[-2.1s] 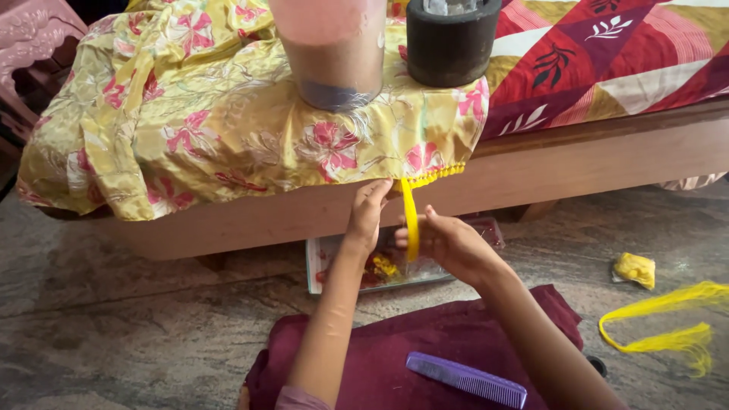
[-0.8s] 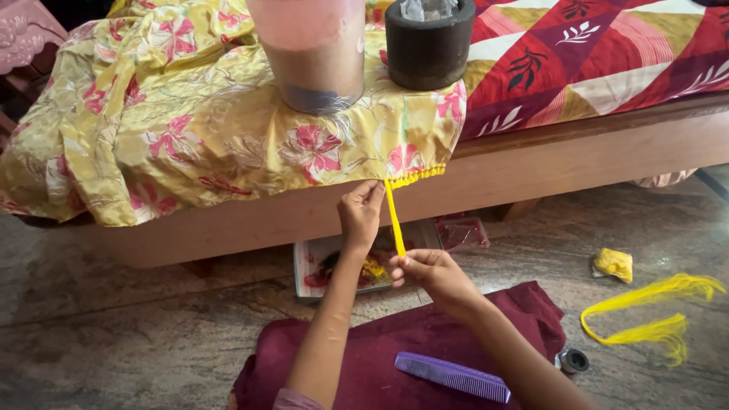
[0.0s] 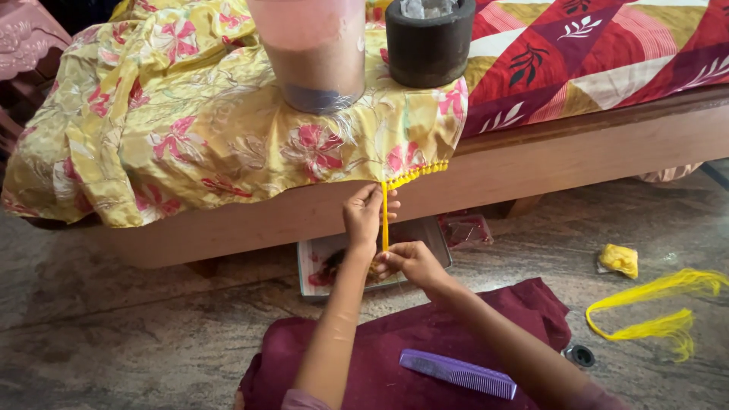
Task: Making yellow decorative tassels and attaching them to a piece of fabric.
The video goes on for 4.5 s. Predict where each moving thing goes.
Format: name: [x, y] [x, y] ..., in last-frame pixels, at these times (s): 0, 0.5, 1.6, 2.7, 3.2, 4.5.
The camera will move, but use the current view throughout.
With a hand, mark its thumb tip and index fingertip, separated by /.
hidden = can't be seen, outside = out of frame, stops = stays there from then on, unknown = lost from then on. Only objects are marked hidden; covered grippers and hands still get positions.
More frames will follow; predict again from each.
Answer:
yellow tassel thread bundle: [385, 216] [388, 193] [390, 218] [390, 203] [390, 211] hidden
right hand: [383, 254]/[375, 260] [396, 211]/[379, 199] [392, 189]/[381, 193] [391, 185]/[381, 187] [393, 190]/[383, 190] [336, 131]/[329, 118]

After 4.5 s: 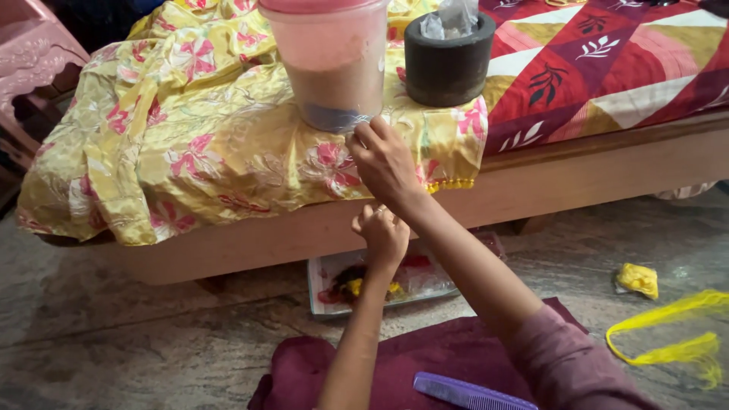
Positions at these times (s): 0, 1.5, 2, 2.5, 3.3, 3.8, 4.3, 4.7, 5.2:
thin metallic tying thread: [358, 121] hidden hidden hidden hidden hidden hidden [412, 194] [414, 198]
left hand: [400, 211]/[400, 213] [401, 189]/[401, 193] [395, 186]/[394, 190] [397, 186]/[396, 189] [398, 186]/[398, 188] [404, 189]/[404, 191] [410, 190]/[408, 191] [415, 192]/[419, 196] [409, 199]/[416, 200]

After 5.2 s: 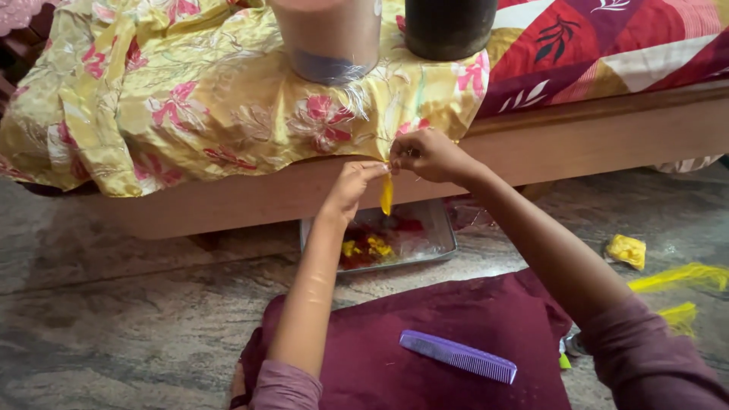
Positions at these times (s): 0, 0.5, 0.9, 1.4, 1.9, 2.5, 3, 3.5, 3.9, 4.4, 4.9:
yellow tassel thread bundle: [387, 191] [383, 190] [388, 170] [368, 186] [380, 191] [381, 195] [375, 165] stops
thin metallic tying thread: [388, 166] [389, 165] [383, 151] [380, 155] [378, 160] [395, 161] [380, 167] hidden hidden hidden hidden
left hand: [385, 168]/[393, 169] [387, 166]/[395, 169] [386, 170]/[389, 173] [376, 169]/[378, 168] [373, 168]/[376, 166] [376, 167]/[379, 167] [374, 168]/[378, 167] [369, 167]/[372, 167] [370, 166]/[368, 164] [373, 166]/[375, 167] [368, 167]/[369, 168]
right hand: [396, 165]/[393, 162] [396, 159]/[395, 155] [380, 127]/[379, 136] [342, 149]/[339, 145] [386, 154]/[388, 146] [410, 160]/[419, 154] [387, 171]/[383, 165] [343, 138]/[350, 147] [364, 151]/[359, 143] [387, 171]/[384, 164] [347, 146]/[351, 147]

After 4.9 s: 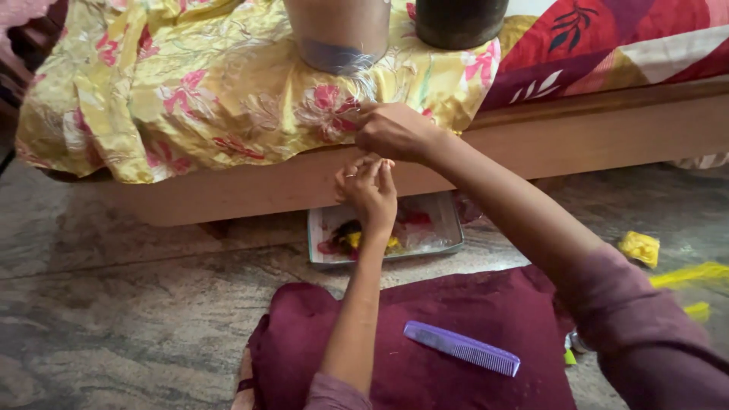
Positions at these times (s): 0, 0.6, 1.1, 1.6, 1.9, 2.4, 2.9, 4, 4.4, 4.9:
yellow tassel thread bundle: [390, 159] [390, 159] [393, 165] [397, 192] [395, 191] [404, 188] [399, 182] [404, 194] [406, 189] [399, 189]
right hand: [366, 143]/[371, 143] [396, 165]/[393, 156] [402, 169]/[400, 163] [406, 173]/[405, 168] [405, 154]/[408, 156] [406, 153]/[403, 155] [414, 152]/[411, 158] [403, 170]/[408, 156] [409, 164]/[412, 164] [414, 165]/[413, 164]

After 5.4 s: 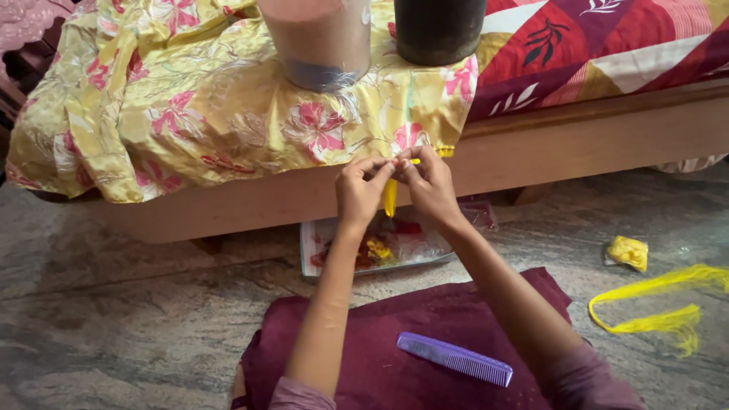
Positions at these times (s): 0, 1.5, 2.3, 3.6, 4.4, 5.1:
yellow tassel thread bundle: [390, 195] [383, 177] [394, 190] [369, 171] [365, 186] [385, 171]
black-handled scissors: hidden hidden hidden outside [438, 227] [466, 350]
thin metallic tying thread: [395, 159] [384, 148] [390, 143] [368, 153] [356, 157] [374, 161]
left hand: [391, 164]/[388, 159] [370, 152]/[370, 152] [385, 137]/[391, 150] [386, 156]/[353, 154] [349, 159]/[356, 162] [379, 172]/[360, 151]
right hand: [403, 160]/[402, 160] [397, 150]/[396, 152] [398, 149]/[400, 144] outside [457, 259]/[464, 266] [471, 381]/[485, 371]

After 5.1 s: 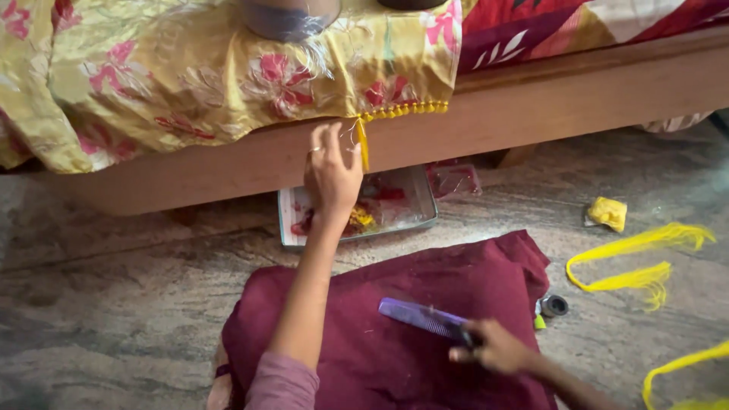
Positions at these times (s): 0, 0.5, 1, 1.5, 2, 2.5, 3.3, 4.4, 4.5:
yellow tassel thread bundle: [363, 145] [364, 121] [370, 135] [371, 131] [371, 138] [369, 136] [367, 143] [362, 114] [364, 116]
black-handled scissors: [449, 326] [438, 356] [439, 356] [439, 356] [439, 357] [439, 358] [445, 355] [439, 355] [438, 356]
thin metallic tying thread: [352, 134] [355, 127] [358, 120] [361, 117] [358, 118] hidden hidden hidden hidden
left hand: [358, 146]/[336, 124] [374, 120]/[348, 102] [362, 115]/[357, 111] [366, 113]/[361, 110] [363, 112]/[358, 110] [360, 116]/[357, 113] [356, 121]/[357, 121] [364, 116]/[358, 115] [364, 116]/[357, 111]
right hand: [453, 356]/[467, 346] [461, 393]/[469, 368] stops

